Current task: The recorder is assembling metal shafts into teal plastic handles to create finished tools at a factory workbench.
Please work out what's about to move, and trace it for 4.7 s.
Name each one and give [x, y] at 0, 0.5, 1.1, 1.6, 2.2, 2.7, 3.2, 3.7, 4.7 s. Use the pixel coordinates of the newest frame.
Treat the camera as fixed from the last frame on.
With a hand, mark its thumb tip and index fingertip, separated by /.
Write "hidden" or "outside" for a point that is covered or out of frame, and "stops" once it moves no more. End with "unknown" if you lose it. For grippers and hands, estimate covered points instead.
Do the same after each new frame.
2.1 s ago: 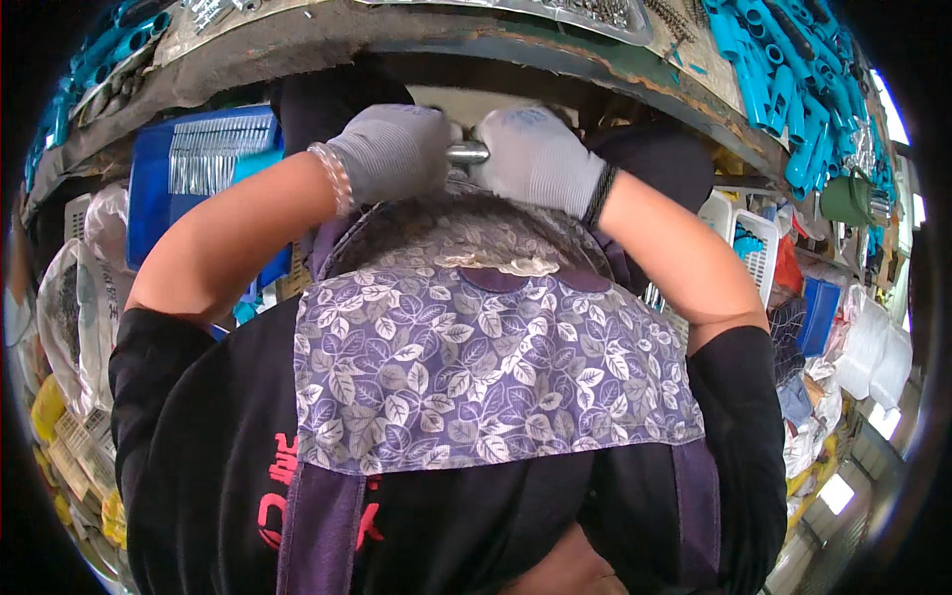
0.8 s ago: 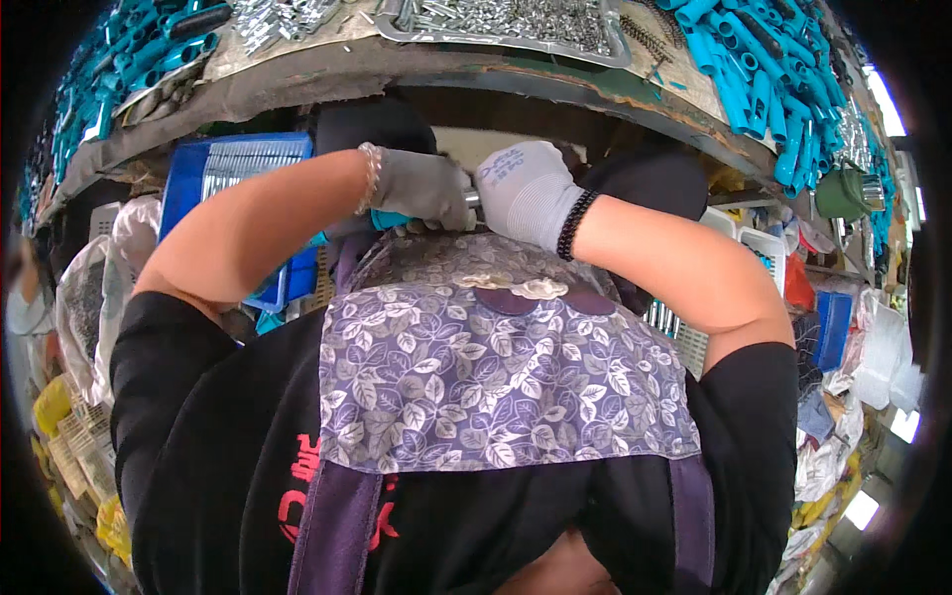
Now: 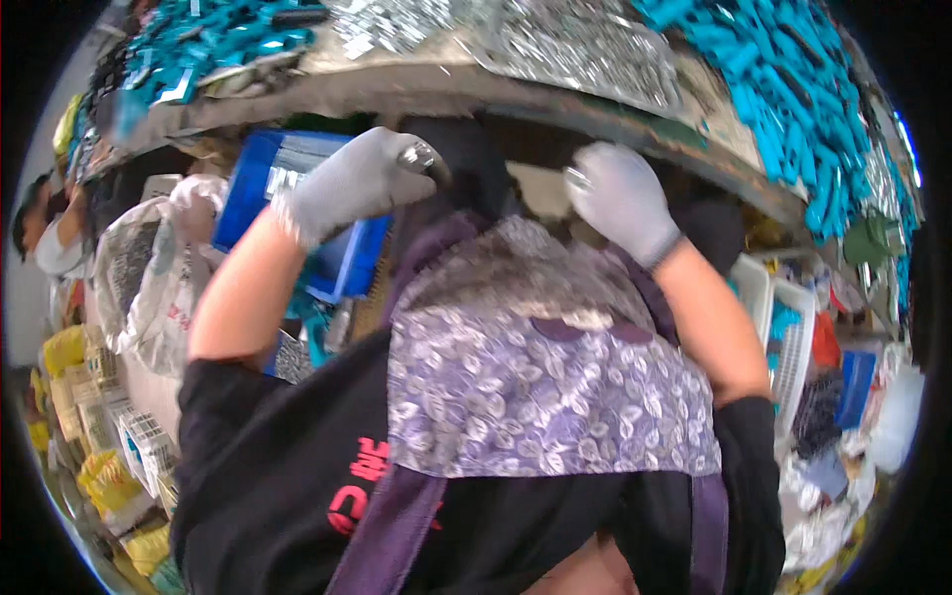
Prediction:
teal-handled tool with metal barrel: [409, 158] [252, 172] [254, 148] [154, 274] [152, 212] [220, 170] [595, 122] [612, 140] [579, 226]
stepped metal nozzle fitting: [576, 177] [582, 238] [576, 241] [578, 236] [577, 232] [581, 231] [711, 168] [727, 206] [722, 274]
left hand: [426, 189]/[440, 180] [284, 104]/[274, 63] [231, 91]/[222, 36] [124, 189]/[88, 161] [92, 208]/[75, 167] [241, 96]/[232, 70] [663, 148]/[674, 114] [675, 185]/[693, 145] [659, 270]/[678, 238]
right hand: [568, 178]/[583, 179] [552, 245]/[559, 257] [543, 247]/[554, 260] [549, 243]/[559, 257] [548, 238]/[556, 253] [567, 240]/[568, 245] [677, 179]/[705, 125] [692, 201]/[740, 170] [708, 280]/[720, 245]

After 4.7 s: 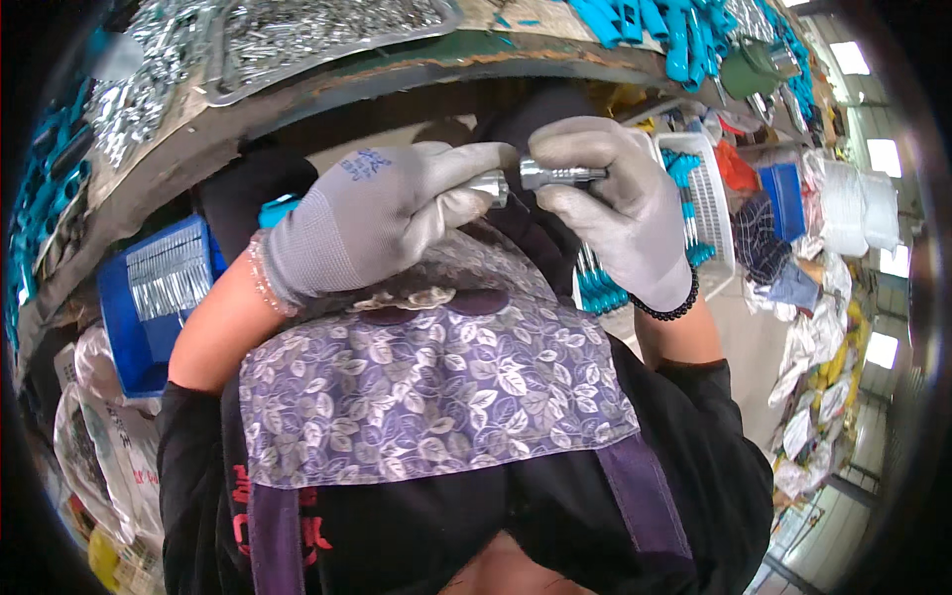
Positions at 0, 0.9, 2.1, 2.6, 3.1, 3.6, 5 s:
teal-handled tool with metal barrel: [372, 202] [365, 235] [323, 228] [284, 222] [398, 207] [307, 247] [334, 238]
stepped metal nozzle fitting: [558, 174] [513, 208] [477, 201] [432, 189] [446, 199] hidden [453, 177]
left hand: [479, 204]/[493, 154] [477, 243]/[460, 212] [437, 215]/[436, 206] [415, 205]/[404, 191] [411, 221]/[410, 213] [358, 189]/[361, 185] [411, 230]/[406, 199]
right hand: [543, 188]/[542, 143] [499, 228]/[496, 201] [470, 227]/[480, 194] [444, 185]/[453, 179] [469, 199]/[477, 198] [536, 126]/[558, 132] [452, 198]/[431, 165]

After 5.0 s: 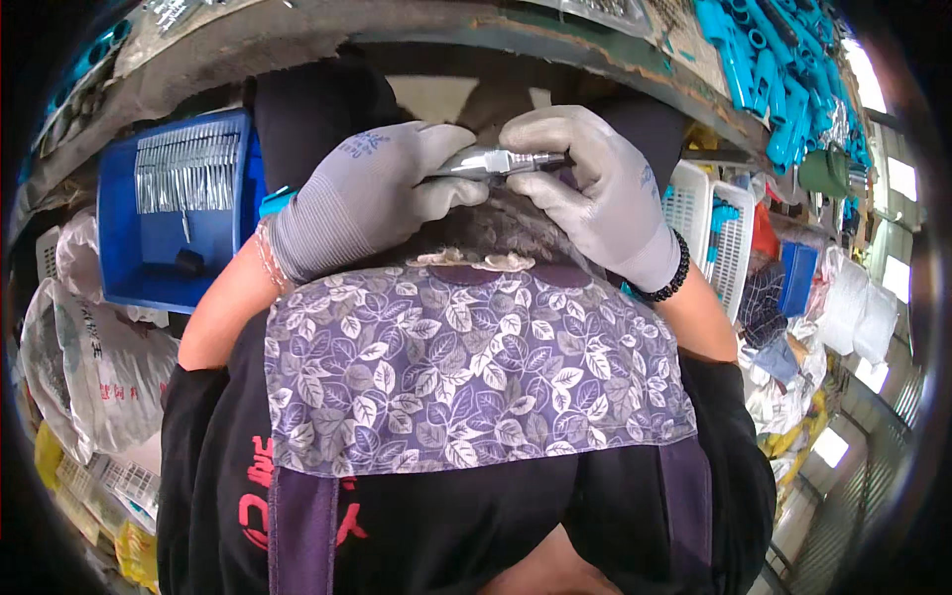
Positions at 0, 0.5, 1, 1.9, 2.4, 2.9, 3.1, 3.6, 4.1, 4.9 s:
teal-handled tool with metal barrel: [379, 181] [390, 210] [398, 206] [491, 111] [477, 95] [548, 166] [543, 165] [527, 164] [539, 150] [531, 135]
stepped metal nozzle fitting: [531, 161] [527, 193] [534, 186] [587, 60] [246, 31] [466, 170] [466, 170] [466, 171] [466, 173] [459, 159]
left hand: [464, 198]/[467, 164] [505, 218]/[480, 190] [488, 214]/[473, 182] [540, 150]/[551, 107] [373, 18]/[422, 19] [380, 119]/[418, 123] [369, 124]/[408, 123] [364, 123]/[406, 122] [365, 122]/[404, 124] [354, 105]/[393, 106]
right hand: [522, 180]/[513, 140] [532, 207]/[531, 162] [542, 180]/[534, 134] [617, 119]/[551, 129] [594, 171]/[564, 136] [574, 176]/[589, 158] [569, 170]/[577, 174] [558, 181]/[552, 144] [576, 163]/[586, 146] [565, 149]/[567, 133]

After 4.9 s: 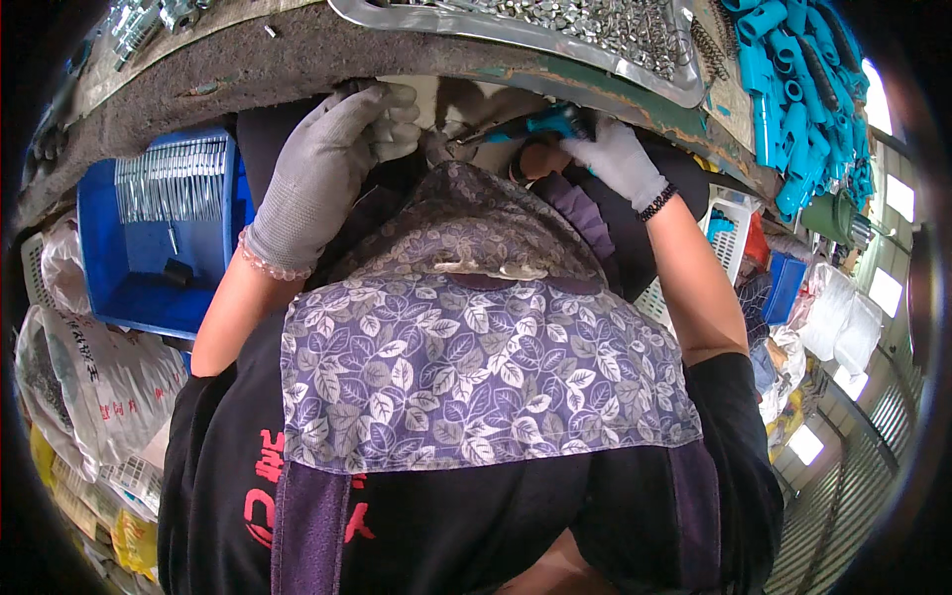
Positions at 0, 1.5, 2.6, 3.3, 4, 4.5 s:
teal-handled tool with metal barrel: [535, 125] hidden [620, 261] hidden hidden hidden
stepped metal nozzle fitting: [460, 143] hidden [642, 207] hidden hidden hidden
left hand: [361, 96]/[401, 98] [471, 130]/[473, 119] [492, 177]/[515, 140] [443, 198]/[463, 157] unknown
right hand: [569, 145]/[572, 127] [466, 144]/[469, 141] [605, 306]/[596, 306] [670, 204]/[669, 196] unknown

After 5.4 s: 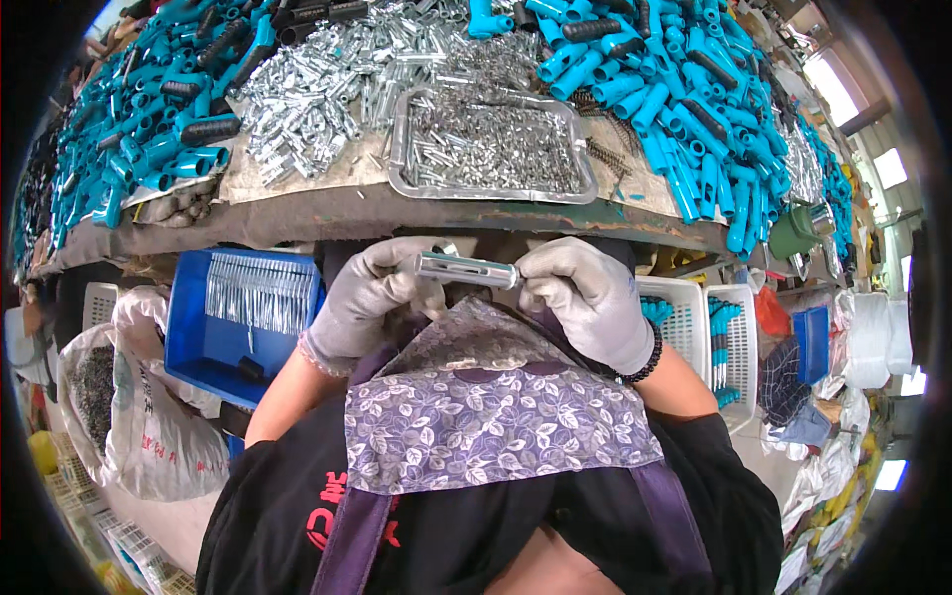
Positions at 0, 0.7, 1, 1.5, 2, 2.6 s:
slotted metal shaft: [467, 271] [440, 309] [433, 319] [459, 304] [447, 264] [392, 309]
small coil spring: hidden hidden hidden hidden [592, 105] [417, 290]
left hand: [408, 277]/[443, 249] [493, 297]/[493, 274] [435, 327]/[433, 304] [439, 313]/[433, 309] [423, 283]/[423, 274] [375, 336]/[374, 303]
right hand: [537, 282]/[527, 273] [505, 272]/[491, 256] [539, 133]/[534, 121] [508, 144]/[511, 127] [610, 109]/[603, 99] [430, 271]/[407, 276]

